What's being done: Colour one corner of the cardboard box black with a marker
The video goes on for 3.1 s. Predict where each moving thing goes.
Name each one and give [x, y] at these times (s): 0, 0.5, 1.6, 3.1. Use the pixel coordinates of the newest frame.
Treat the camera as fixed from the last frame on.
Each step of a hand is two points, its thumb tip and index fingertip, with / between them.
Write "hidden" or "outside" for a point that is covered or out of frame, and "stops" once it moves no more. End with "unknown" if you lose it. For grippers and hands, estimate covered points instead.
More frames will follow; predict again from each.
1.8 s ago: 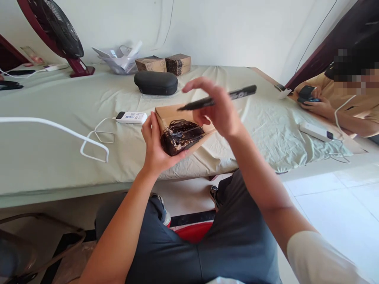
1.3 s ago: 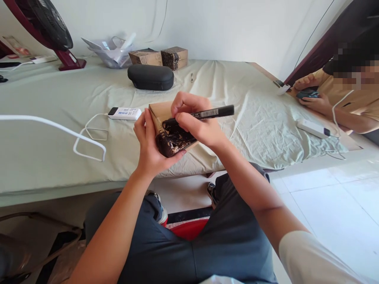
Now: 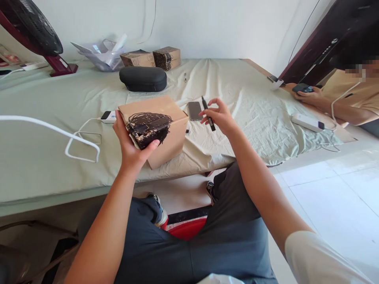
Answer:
black marker: [208, 114] [190, 131] [191, 128] hidden
black smartphone: [195, 110] [195, 110] [195, 109] [187, 123]
left hand: [160, 143]/[119, 108] [150, 142]/[112, 110] [156, 143]/[115, 110] [154, 142]/[117, 112]
right hand: [204, 112]/[206, 106] [200, 135]/[195, 132] [191, 116]/[202, 110] [202, 113]/[174, 123]

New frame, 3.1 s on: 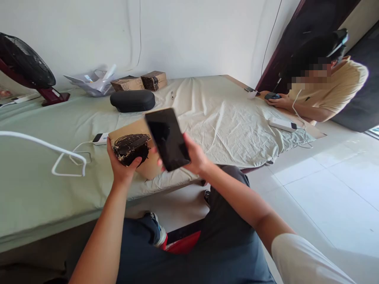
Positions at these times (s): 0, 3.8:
cardboard box with blackened corner: [137, 147] [147, 146]
black smartphone: [168, 140] [178, 129]
left hand: [142, 159]/[106, 136] [147, 159]/[115, 134]
right hand: [181, 129]/[157, 141] [193, 117]/[167, 131]

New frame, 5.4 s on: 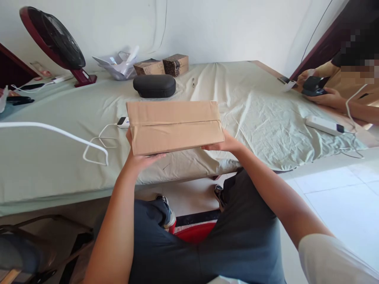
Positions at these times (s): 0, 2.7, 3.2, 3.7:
cardboard box with blackened corner: hidden [169, 129] [173, 141] [178, 127]

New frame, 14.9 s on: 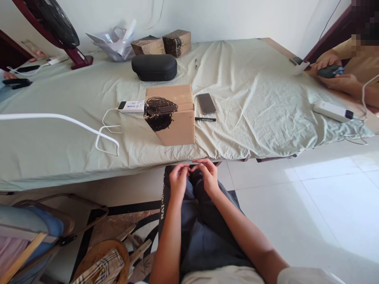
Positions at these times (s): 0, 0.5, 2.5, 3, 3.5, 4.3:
cardboard box with blackened corner: [170, 115] [166, 114] [174, 138] [194, 131] [211, 126] [201, 152]
right hand: [199, 162]/[197, 162] [191, 142]/[189, 122] [211, 168]/[220, 113] unknown

